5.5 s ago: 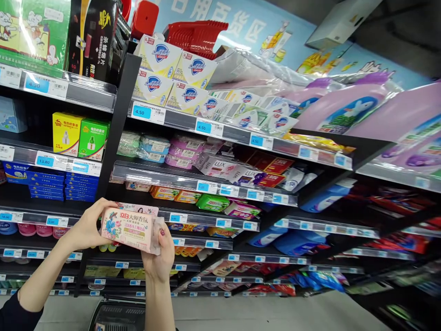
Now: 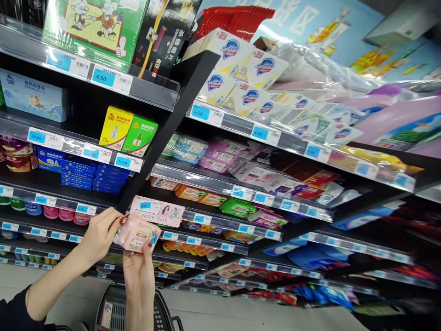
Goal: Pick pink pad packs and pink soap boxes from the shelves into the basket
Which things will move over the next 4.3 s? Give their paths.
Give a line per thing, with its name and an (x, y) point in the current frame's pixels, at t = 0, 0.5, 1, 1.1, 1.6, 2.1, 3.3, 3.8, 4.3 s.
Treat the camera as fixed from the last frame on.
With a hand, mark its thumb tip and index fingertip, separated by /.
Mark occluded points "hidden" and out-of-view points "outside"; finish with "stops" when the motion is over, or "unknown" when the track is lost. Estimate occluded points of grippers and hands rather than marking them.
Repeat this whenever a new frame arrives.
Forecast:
pink wrapped soap pack: (139, 234) (130, 233) (125, 247) (123, 248) (119, 245) (134, 231) (127, 221) (126, 221) (121, 231)
left hand: (120, 217)/(125, 224) (135, 247)/(141, 222) (113, 258)/(109, 254) (112, 260)/(107, 254) (108, 257)/(103, 251) (115, 230)/(122, 219) (111, 214)/(110, 207) (109, 214)/(109, 206) (106, 214)/(111, 209)
right hand: (144, 238)/(142, 228) (133, 245)/(123, 236) (130, 243)/(126, 227) (130, 241)/(122, 234) (133, 235)/(126, 240) (164, 229)/(160, 230) (154, 229)/(149, 227) (155, 227)/(149, 226) (141, 250)/(136, 245)

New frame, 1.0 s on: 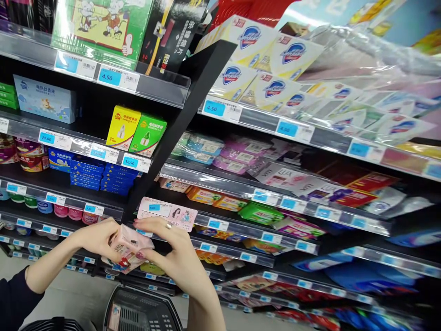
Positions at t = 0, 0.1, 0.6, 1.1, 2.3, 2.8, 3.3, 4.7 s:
pink wrapped soap pack: (131, 248) (129, 249) (125, 246) (141, 233) (133, 222) (132, 222) (127, 231) (145, 273)
left hand: (119, 259)/(115, 254) (117, 260)/(112, 254) (114, 258)/(108, 251) (121, 230)/(128, 220) (117, 214)/(116, 207) (115, 214)/(115, 206) (112, 213)/(118, 209) (118, 271)/(122, 263)
right hand: (136, 245)/(131, 227) (135, 242)/(128, 235) (139, 236)/(132, 242) (173, 232)/(169, 233) (162, 231)/(157, 229) (163, 229)/(157, 228) (147, 252)/(142, 247) (175, 267)/(173, 276)

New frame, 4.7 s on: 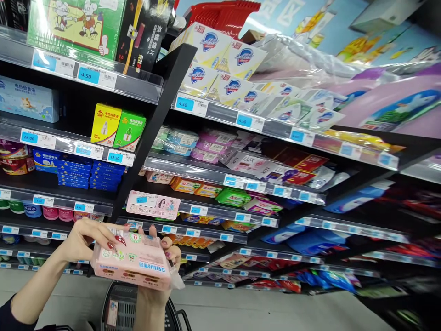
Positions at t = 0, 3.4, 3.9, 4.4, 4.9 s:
pink wrapped soap pack: hidden hidden hidden (159, 183) (130, 260)
right hand: (159, 248)/(158, 257) (171, 220)/(165, 216) (151, 173)/(150, 173) (163, 186)/(162, 183) (117, 256)/(120, 234)

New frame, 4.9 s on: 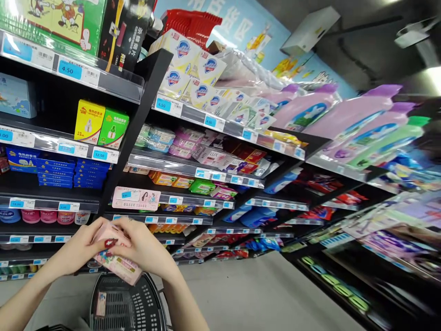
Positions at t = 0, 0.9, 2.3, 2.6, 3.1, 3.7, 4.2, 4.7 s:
pink wrapped soap pack: (118, 253) (108, 239) (109, 229) (110, 230) (111, 248) (111, 249) (109, 250) (97, 269)
left hand: (113, 238)/(114, 233) (85, 214)/(97, 224) unknown
right hand: (107, 250)/(108, 229) (125, 248)/(123, 230) (124, 232)/(122, 218) (124, 237)/(123, 217) (125, 264)/(137, 235) (120, 264)/(118, 227) (98, 269)/(113, 223) (107, 269)/(102, 257)

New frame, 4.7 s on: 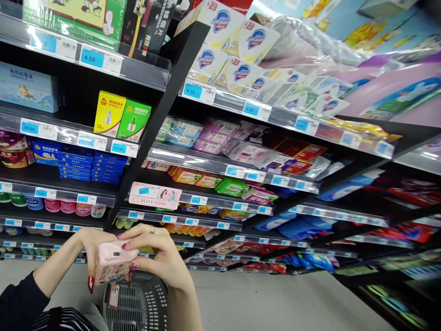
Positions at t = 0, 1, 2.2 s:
pink wrapped soap pack: (115, 261) (115, 261) (128, 245)
left hand: (85, 286)/(112, 269) (91, 279)/(118, 254) (119, 233)/(129, 236)
right hand: (127, 263)/(122, 250) (133, 244)/(130, 262) (147, 230)/(154, 228)

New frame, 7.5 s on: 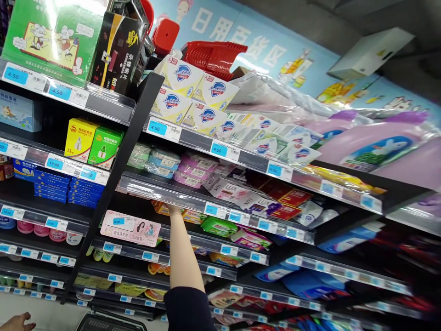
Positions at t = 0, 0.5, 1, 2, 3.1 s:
pink wrapped soap pack: hidden (142, 201) (123, 253) (126, 253) (136, 270)

